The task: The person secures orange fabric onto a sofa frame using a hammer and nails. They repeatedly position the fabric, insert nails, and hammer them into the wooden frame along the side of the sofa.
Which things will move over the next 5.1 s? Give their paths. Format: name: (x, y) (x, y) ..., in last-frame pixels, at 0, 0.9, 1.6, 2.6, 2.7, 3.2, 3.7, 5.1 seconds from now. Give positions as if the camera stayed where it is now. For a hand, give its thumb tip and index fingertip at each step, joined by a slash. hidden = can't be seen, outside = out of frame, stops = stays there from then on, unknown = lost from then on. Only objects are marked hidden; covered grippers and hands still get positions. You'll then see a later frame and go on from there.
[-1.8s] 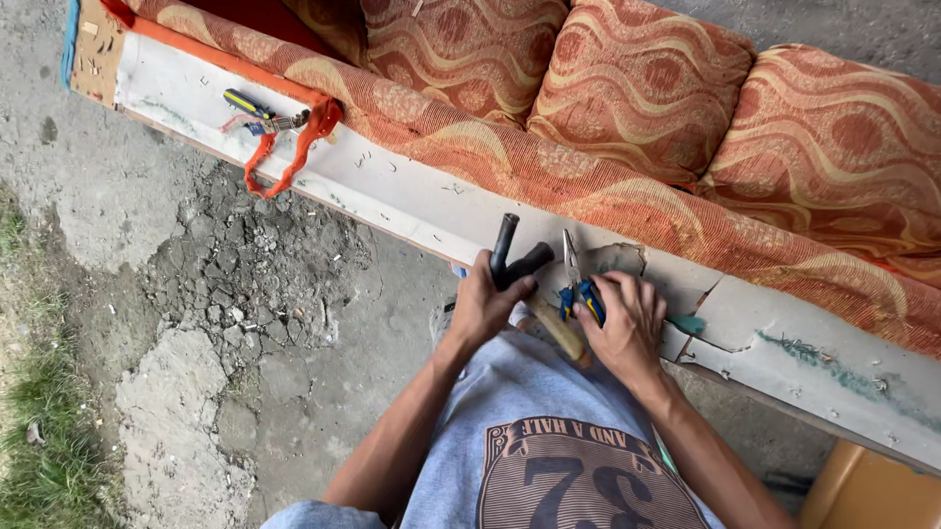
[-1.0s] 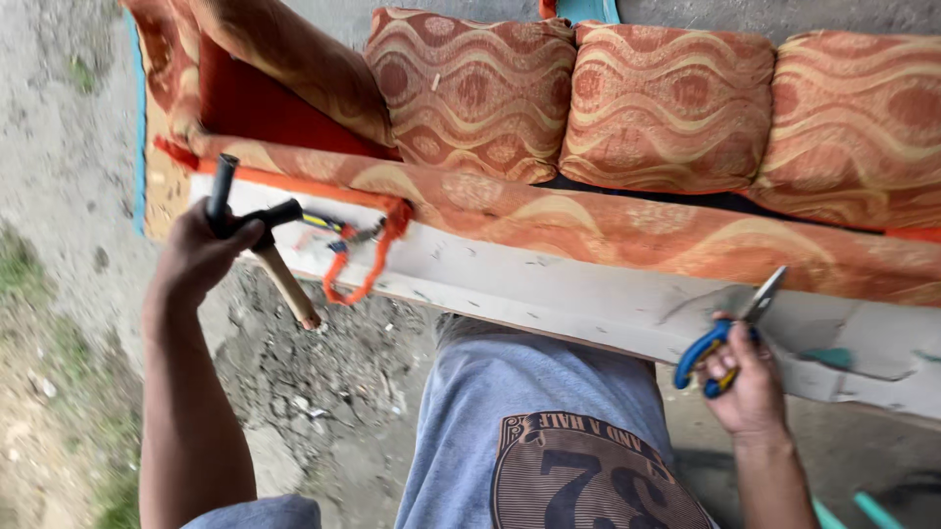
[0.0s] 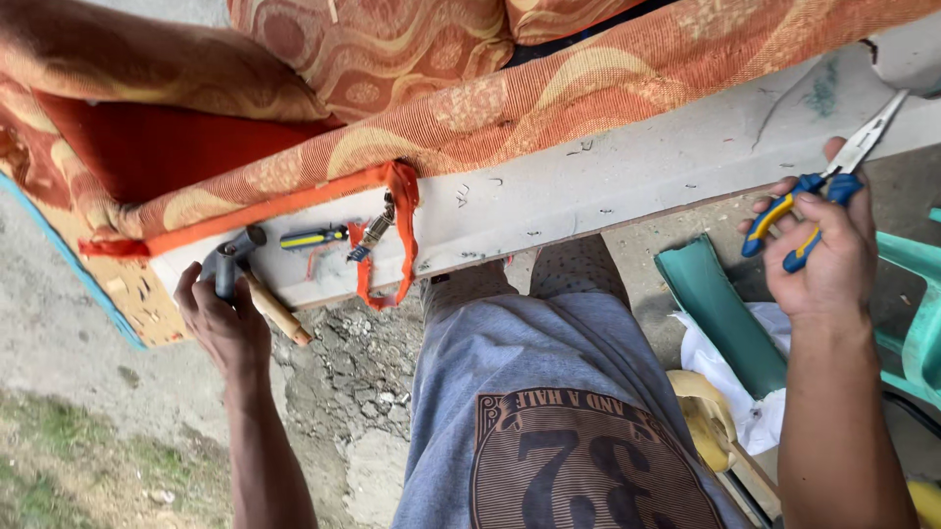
claw hammer with wooden handle: (257, 287) (318, 357) stops
blue and yellow long-nose pliers: (823, 187) (777, 134) (750, 112) (757, 93) (757, 94) (759, 91) (755, 96) (764, 111)
long screwdriver with dark grey handle: (225, 278) (405, 444) (481, 443) (515, 402) (516, 401) (515, 402) (528, 436) (481, 427)
left hand: (237, 282)/(218, 279) (416, 433)/(417, 440) (492, 439)/(490, 446) (523, 400)/(518, 407) (522, 398)/(520, 406) (525, 392)/(529, 404) (518, 406)/(527, 407) (494, 433)/(498, 446)
right hand: (802, 204)/(835, 152) (771, 150)/(790, 109) (744, 135)/(760, 93) (767, 121)/(775, 93) (766, 122)/(772, 95) (768, 120)/(775, 93) (760, 124)/(771, 94) (762, 133)/(780, 99)

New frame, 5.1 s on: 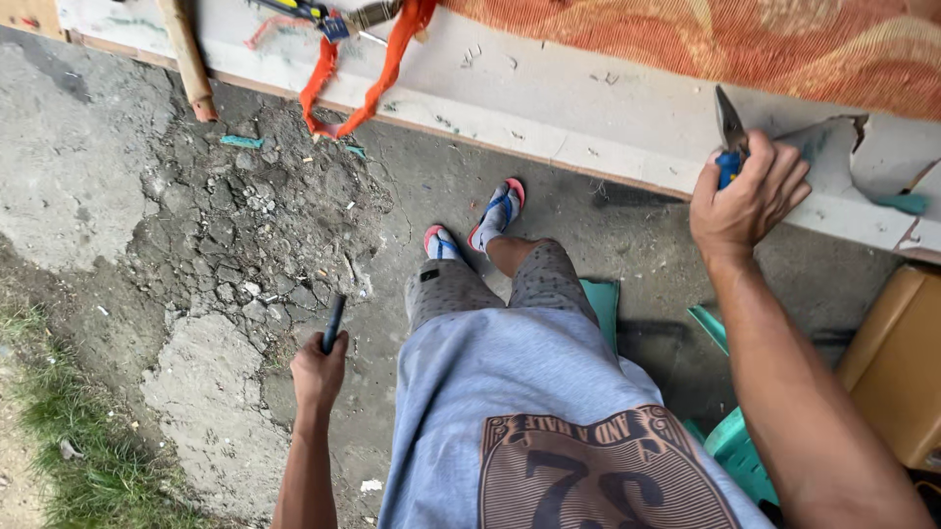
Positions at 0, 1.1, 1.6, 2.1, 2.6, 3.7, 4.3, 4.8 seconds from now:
blue and yellow long-nose pliers: (731, 147) (742, 147) (741, 145) (747, 139) (751, 135) (750, 136) (807, 150) (884, 215)
long screwdriver with dark grey handle: (332, 326) (307, 342) (304, 417) (309, 462) (299, 393) (306, 392) (466, 294) (660, 56)
left hand: (342, 337)/(339, 352) (320, 354)/(312, 375) (321, 417)/(312, 436) (330, 445)/(321, 465) (312, 398)/(312, 414) (319, 398)/(317, 414) (481, 299)/(468, 309) (709, 11)/(704, 11)
right hand: (718, 168)/(748, 141) (729, 175)/(756, 145) (731, 179)/(754, 150) (735, 173)/(761, 146) (741, 163)/(764, 137) (737, 161)/(768, 128) (770, 170)/(802, 142) (872, 226)/(865, 181)

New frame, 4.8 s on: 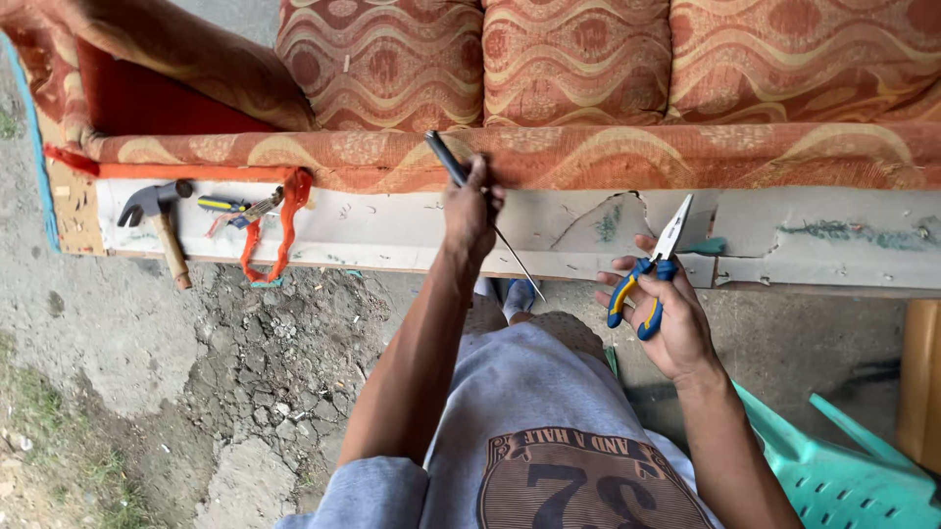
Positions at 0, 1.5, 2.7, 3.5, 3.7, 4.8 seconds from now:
blue and yellow long-nose pliers: (656, 267) (639, 215) (603, 263) (418, 264) (426, 219) (389, 149)
long screwdriver with dark grey handle: (463, 185) (460, 138) (471, 158) (261, 384) (263, 407) (283, 301)
left hand: (480, 152)/(487, 149) (484, 127)/(490, 133) (492, 162)/(498, 160) (276, 386)/(276, 381) (279, 406)/(271, 396) (287, 304)/(290, 296)
right hand: (643, 279)/(639, 242) (657, 245)/(666, 207) (607, 245)/(582, 266) (415, 280)/(427, 277) (418, 232)/(425, 226) (382, 180)/(407, 165)

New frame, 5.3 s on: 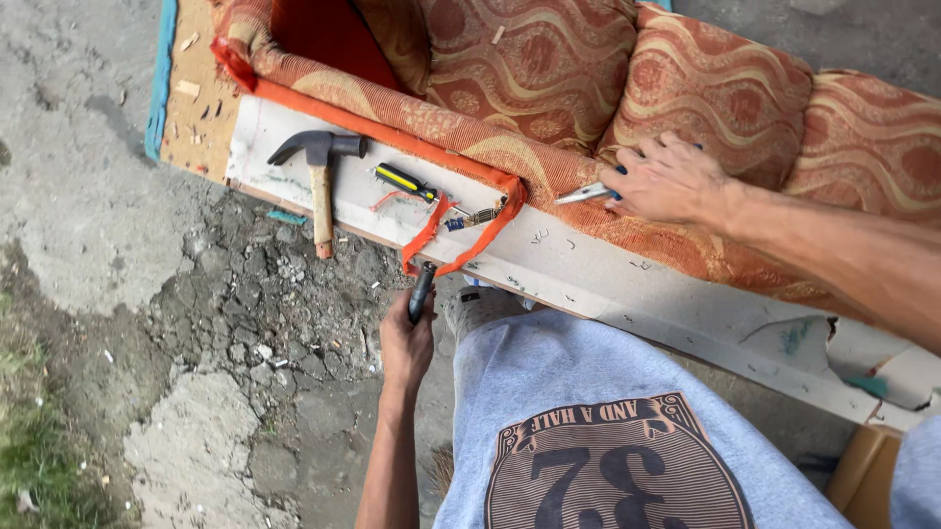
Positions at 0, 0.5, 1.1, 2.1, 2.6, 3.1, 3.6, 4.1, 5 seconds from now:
blue and yellow long-nose pliers: (600, 188) (613, 202) (613, 209) (616, 175) (594, 186) (596, 182) (597, 179) (511, 263) (596, 183)
long screwdriver with dark grey handle: (419, 295) (495, 278) (432, 287) (383, 353) (369, 314) (453, 222) (465, 219) (449, 261) (293, 465)
left hand: (429, 297)/(428, 295) (520, 278)/(511, 267) (451, 302)/(454, 292) (398, 355)/(397, 357) (384, 315)/(379, 313) (467, 228)/(454, 236) (487, 227)/(486, 222) (467, 285)/(466, 285) (325, 425)/(372, 410)
right hand: (613, 203)/(620, 176) (611, 226)/(624, 224) (621, 236)/(639, 225) (617, 198)/(637, 195) (595, 220)/(653, 203) (600, 205)/(636, 182) (602, 200)/(615, 172) (556, 251)/(534, 234) (600, 219)/(622, 171)

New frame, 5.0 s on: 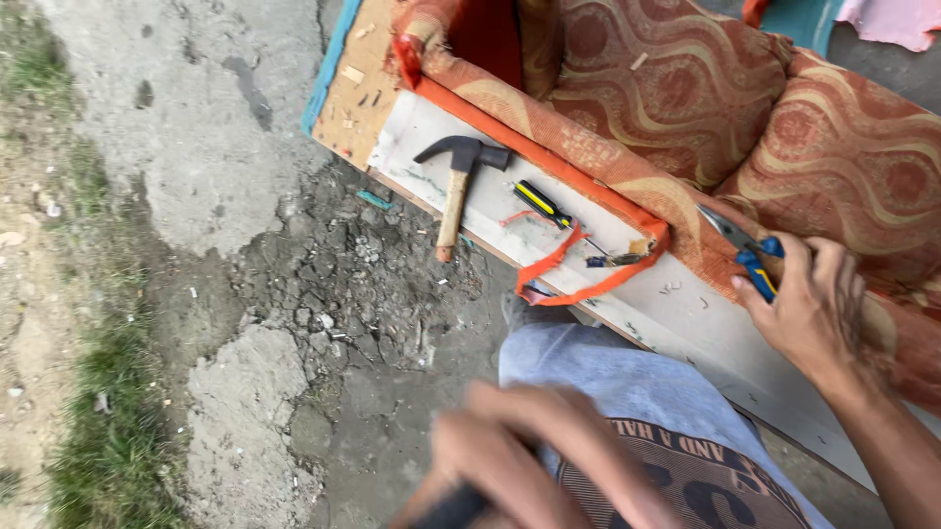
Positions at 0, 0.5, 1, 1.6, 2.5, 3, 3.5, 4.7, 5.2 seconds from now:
claw hammer with wooden handle: (457, 187) (457, 187) (457, 187) (457, 187) (457, 187) (457, 187) (457, 187) (701, 277) (934, 483)
blue and yellow long-nose pliers: (747, 251) (740, 250) (739, 249) (760, 379) (783, 389) (802, 397) stops
long screwdriver with dark grey handle: (453, 508) hidden hidden (605, 279) (430, 232) (335, 366) (353, 365) (405, 214) (621, 181)
orange fabric strip: (635, 266) (635, 266) (635, 266) (649, 239) (629, 241) stops
small brown and blue cardboard scrap: (615, 260) (615, 260) (615, 260) (550, 243) (447, 215) (349, 359) hidden hidden hidden
right hand: (736, 287)/(777, 243) (733, 284)/(775, 255) (737, 278)/(777, 254) (745, 404)/(779, 376) (755, 392)/(783, 369) (631, 284)/(633, 270) (455, 221)/(438, 202) (685, 293)/(693, 228) (860, 463)/(873, 417)

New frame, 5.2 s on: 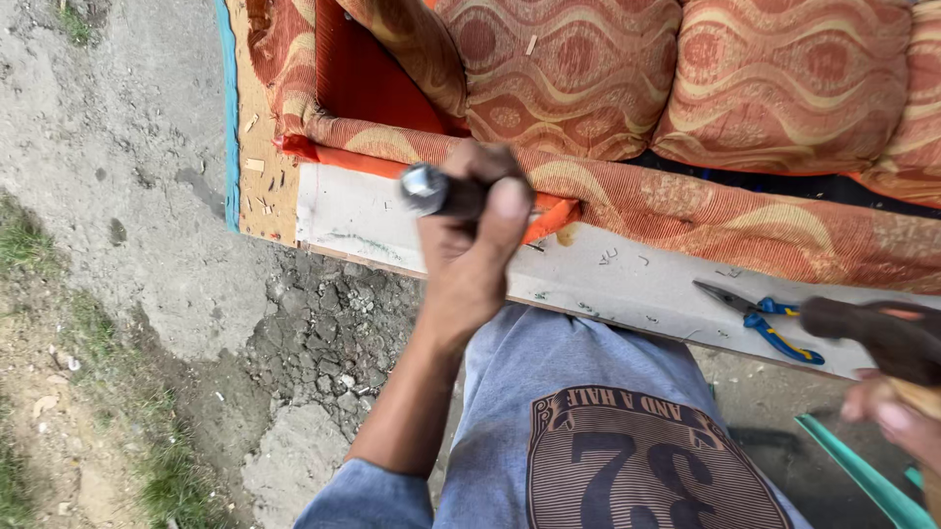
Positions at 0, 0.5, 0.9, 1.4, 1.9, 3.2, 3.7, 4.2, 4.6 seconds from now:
claw hammer with wooden handle: (897, 360) (932, 492) (839, 352) (751, 387) (789, 346) hidden outside (690, 71) (713, 165)
long screwdriver with dark grey handle: (448, 195) (624, 160) (636, 213) (678, 329) (681, 288) (639, 61) (604, 57) (570, 36) (585, 42)
left hand: (517, 193)/(507, 209) (669, 161)/(642, 179) (681, 206)/(640, 217) (711, 292)/(663, 300) (710, 247)/(656, 263) (669, 69)/(647, 112) (618, 64)/(612, 79) (607, 6)/(590, 33) (626, 20)/(607, 43)
right hand: (817, 365)/(819, 314) (859, 412)/(911, 343) (832, 385)/(910, 318) (745, 421)/(786, 378) (754, 383)/(800, 341) (710, 34)/(747, 57) (666, 6)/outside (679, 91)/(715, 21) (707, 187)/(736, 140)

